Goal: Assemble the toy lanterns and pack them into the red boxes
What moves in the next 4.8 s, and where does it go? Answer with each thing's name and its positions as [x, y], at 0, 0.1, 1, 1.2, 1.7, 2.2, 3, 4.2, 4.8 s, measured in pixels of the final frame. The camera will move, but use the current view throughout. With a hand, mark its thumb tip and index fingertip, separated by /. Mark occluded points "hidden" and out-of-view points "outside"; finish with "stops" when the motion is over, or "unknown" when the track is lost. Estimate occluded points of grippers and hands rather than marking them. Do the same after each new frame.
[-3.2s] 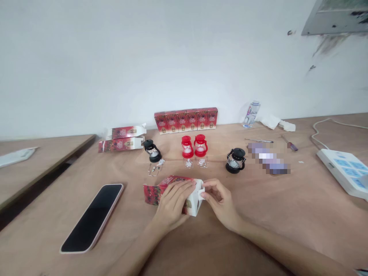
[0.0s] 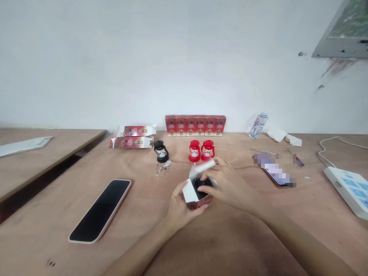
red cardboard box: [198, 192] [198, 192] [203, 194] [201, 193] [217, 177] [242, 135] [230, 125] stops
black toy lantern: [202, 188] [201, 189] [206, 196] hidden hidden hidden hidden hidden hidden
black toy lantern: [161, 151] [161, 151] [161, 151] [161, 151] [161, 151] [161, 151] [161, 151] [215, 162] [212, 178]
right hand: [199, 190]/[201, 184] [204, 182]/[199, 184] [211, 189]/[196, 186] [210, 194]/[196, 190] [220, 185]/[217, 174] [239, 134]/[244, 124] [230, 125]/[238, 116] [218, 176]/[215, 172] [209, 192]/[210, 175]

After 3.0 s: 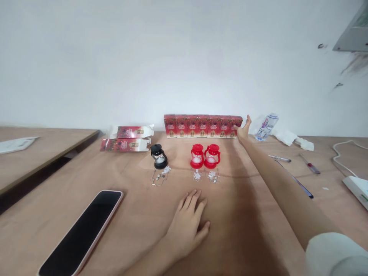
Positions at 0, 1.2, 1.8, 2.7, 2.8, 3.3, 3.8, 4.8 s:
black toy lantern: [159, 156] [223, 172] [221, 192] [221, 200] stops
left hand: [206, 223]/[209, 203] [157, 173]/[158, 172] [177, 172]/[178, 174] [220, 204]/[222, 205] [220, 206]/[224, 205] [161, 172]/[161, 173] [156, 176]/[157, 182] [202, 191]/[204, 188]
right hand: [236, 126]/[245, 116] [227, 189]/[223, 183] [217, 211]/[217, 186] [213, 213]/[220, 189] stops

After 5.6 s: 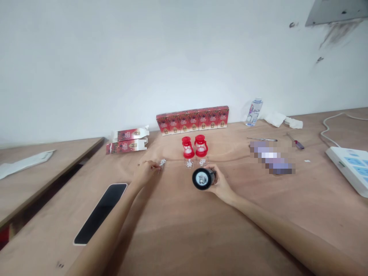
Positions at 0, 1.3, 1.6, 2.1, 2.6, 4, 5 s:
small white battery cover: [163, 162] [163, 162] [163, 162] [163, 162] [161, 159] [206, 171] [206, 174]
left hand: [159, 168]/[160, 169] [196, 181]/[202, 181] [201, 190]/[206, 178] [161, 159]/[164, 159] [159, 156]/[160, 158] [205, 169]/[207, 173] [209, 177]/[210, 165]

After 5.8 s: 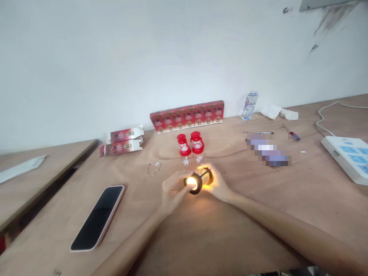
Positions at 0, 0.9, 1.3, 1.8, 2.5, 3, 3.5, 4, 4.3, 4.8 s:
black toy lantern: [200, 181] [208, 164] [209, 163] [208, 164] [205, 168] stops
small white battery cover: [192, 182] [207, 162] [209, 160] [207, 162] [203, 167] stops
left hand: [191, 184]/[191, 176] [156, 160]/[158, 161] [154, 162]/[158, 164] [154, 158]/[155, 161] [194, 168]/[196, 172] [195, 169]/[197, 173] [195, 170]/[197, 174] [193, 172]/[196, 172] [195, 170]/[198, 171] [198, 172]/[199, 174]
right hand: [194, 187]/[199, 171] [200, 177]/[206, 162] [201, 176]/[207, 163] [201, 176]/[206, 162] [199, 182]/[205, 164] stops

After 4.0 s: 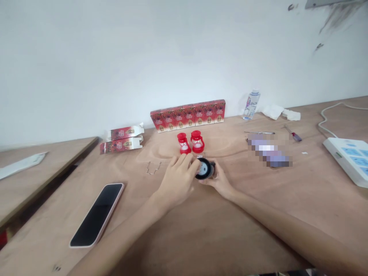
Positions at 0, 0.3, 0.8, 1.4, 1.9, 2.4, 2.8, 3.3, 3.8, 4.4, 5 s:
black toy lantern: [205, 169] [205, 168] [204, 167] [204, 166] [198, 161] [202, 179] [201, 176] [201, 185] [200, 186] [197, 190] [197, 193]
thin wire lantern handle: [153, 169] [153, 169] [153, 169] hidden hidden [177, 162] [183, 162] [185, 161] [184, 163] [183, 166] [184, 169]
small white battery cover: [202, 169] [202, 167] [202, 166] [202, 165] [188, 154] hidden hidden hidden hidden hidden hidden
left hand: [193, 171]/[197, 171] [196, 169]/[199, 170] [199, 172]/[199, 173] [173, 166]/[176, 161] [157, 168]/[157, 171] [173, 149]/[174, 154] [187, 148]/[182, 154] [190, 151]/[184, 156] [190, 154]/[185, 157] [192, 163]/[189, 165] [194, 166]/[191, 169]
right hand: [199, 183]/[205, 164] [199, 182]/[205, 164] [199, 181]/[206, 163] [199, 179]/[206, 162] [205, 169]/[206, 166] [197, 180]/[200, 166] [194, 185]/[202, 168] [198, 190]/[199, 176] [197, 193]/[198, 177] [196, 198]/[194, 183] [195, 201]/[194, 185]

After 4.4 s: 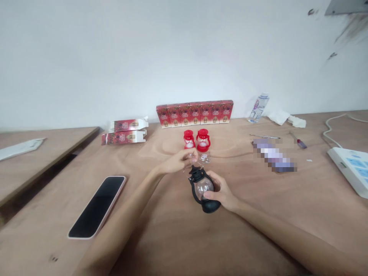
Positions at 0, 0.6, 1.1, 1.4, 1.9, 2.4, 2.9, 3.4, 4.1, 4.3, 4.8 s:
black toy lantern: [204, 189] [203, 192] [204, 187] [203, 188] [204, 174] [205, 177] [234, 162] stops
red cardboard box: [124, 137] [124, 137] [124, 137] [124, 137] [124, 137] [124, 137] [123, 141] [120, 143] [180, 178] [176, 180] [177, 178]
thin wire lantern handle: [190, 164] [191, 167] [193, 162] [192, 163] [204, 177] [205, 182] hidden hidden hidden hidden hidden
left hand: [200, 161]/[196, 163] [201, 164]/[198, 168] [194, 170]/[197, 167] [198, 163]/[196, 163] [201, 255]/[216, 233] [133, 144]/[140, 132] [133, 144]/[133, 135] [137, 148]/[136, 142] [189, 184]/[195, 168] [191, 190]/[196, 170] [191, 189]/[201, 185]
right hand: [203, 197]/[200, 182] [202, 200]/[200, 183] [204, 191]/[202, 180] [202, 193]/[201, 181] [198, 188]/[207, 168] [201, 185]/[206, 167] [228, 164]/[239, 150] [228, 181]/[238, 170] [206, 176]/[202, 180] [203, 178]/[199, 180] [200, 186]/[196, 177]

